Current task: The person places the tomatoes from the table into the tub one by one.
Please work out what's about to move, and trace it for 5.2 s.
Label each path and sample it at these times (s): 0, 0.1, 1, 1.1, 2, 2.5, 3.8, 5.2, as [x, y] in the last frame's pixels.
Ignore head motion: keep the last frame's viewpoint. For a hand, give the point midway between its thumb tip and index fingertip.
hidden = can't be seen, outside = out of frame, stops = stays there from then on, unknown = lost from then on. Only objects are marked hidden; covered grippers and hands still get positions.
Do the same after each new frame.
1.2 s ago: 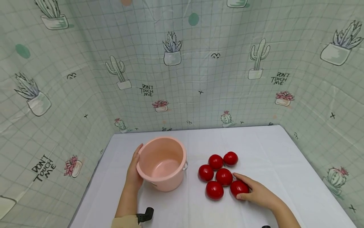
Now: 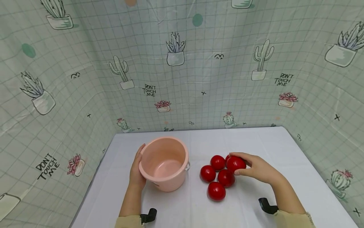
red tomato: [235, 165] [233, 160] [196, 140] [192, 140] [160, 151] [156, 159] [163, 175] [163, 175]
left hand: [145, 147] [145, 147] [145, 147] [145, 147] [146, 146] [145, 146] [146, 146] [155, 138]
right hand: [232, 162] [230, 158] [193, 139] [189, 139] [156, 150] [153, 160] [170, 146] [239, 152]

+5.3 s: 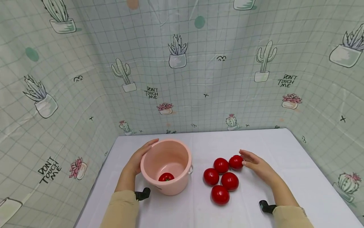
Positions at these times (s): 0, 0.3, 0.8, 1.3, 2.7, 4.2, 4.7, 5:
red tomato: [236, 162] [236, 162] [236, 161] [237, 159] [187, 139] [158, 165] [155, 169] [178, 174]
right hand: [241, 155] [239, 157] [237, 158] [238, 156] [189, 135] [159, 163] [159, 161] [162, 156]

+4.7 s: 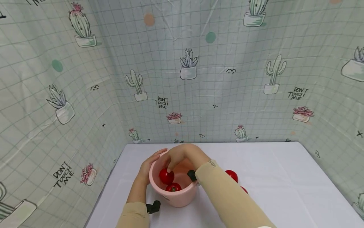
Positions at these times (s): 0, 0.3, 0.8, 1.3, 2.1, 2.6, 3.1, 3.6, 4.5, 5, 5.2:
red tomato: [167, 176] [188, 182] stops
red tomato: [231, 176] [231, 176] [231, 176] [231, 176] [230, 178] [231, 178] [231, 177] [230, 171] [217, 148] [201, 145] [194, 146]
right hand: [167, 169] [170, 165] [190, 155] [217, 154] [229, 173] [230, 174] [230, 173] [230, 167] [218, 145] [202, 142] [195, 143]

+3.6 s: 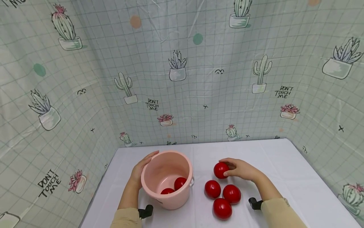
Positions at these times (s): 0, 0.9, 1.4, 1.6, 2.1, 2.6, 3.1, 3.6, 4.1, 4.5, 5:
red tomato: [221, 170] [208, 148] [192, 145] [185, 147] [169, 155] [161, 167] [159, 176] [165, 183] stops
right hand: [222, 166] [209, 144] [193, 142] [186, 144] [169, 152] [160, 164] [156, 173] [158, 172] [162, 168] [170, 162] [190, 155]

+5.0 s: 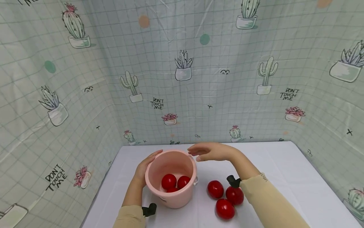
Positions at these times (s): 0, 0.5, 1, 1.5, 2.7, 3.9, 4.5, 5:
red tomato: [235, 195] [235, 195] [235, 195] [235, 195] [234, 188] [209, 155] [189, 151] [175, 154]
right hand: [194, 155] [222, 167] [230, 188] [231, 192] [231, 188] [207, 156] [187, 152] [173, 155]

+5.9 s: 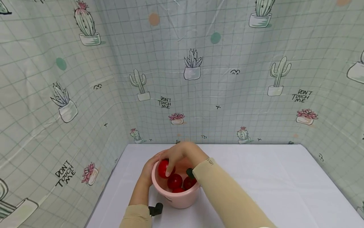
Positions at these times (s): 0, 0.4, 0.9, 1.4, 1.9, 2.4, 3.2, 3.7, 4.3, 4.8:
red tomato: [166, 168] [168, 172] [169, 183] stops
red tomato: [223, 192] [223, 192] [223, 192] [223, 192] [223, 192] [222, 191] [222, 191] [222, 186] [220, 170] [212, 153]
right hand: [164, 170] [166, 174] [168, 170] [188, 157] [211, 170] [216, 185] [218, 189] [218, 183] [216, 167] [207, 152]

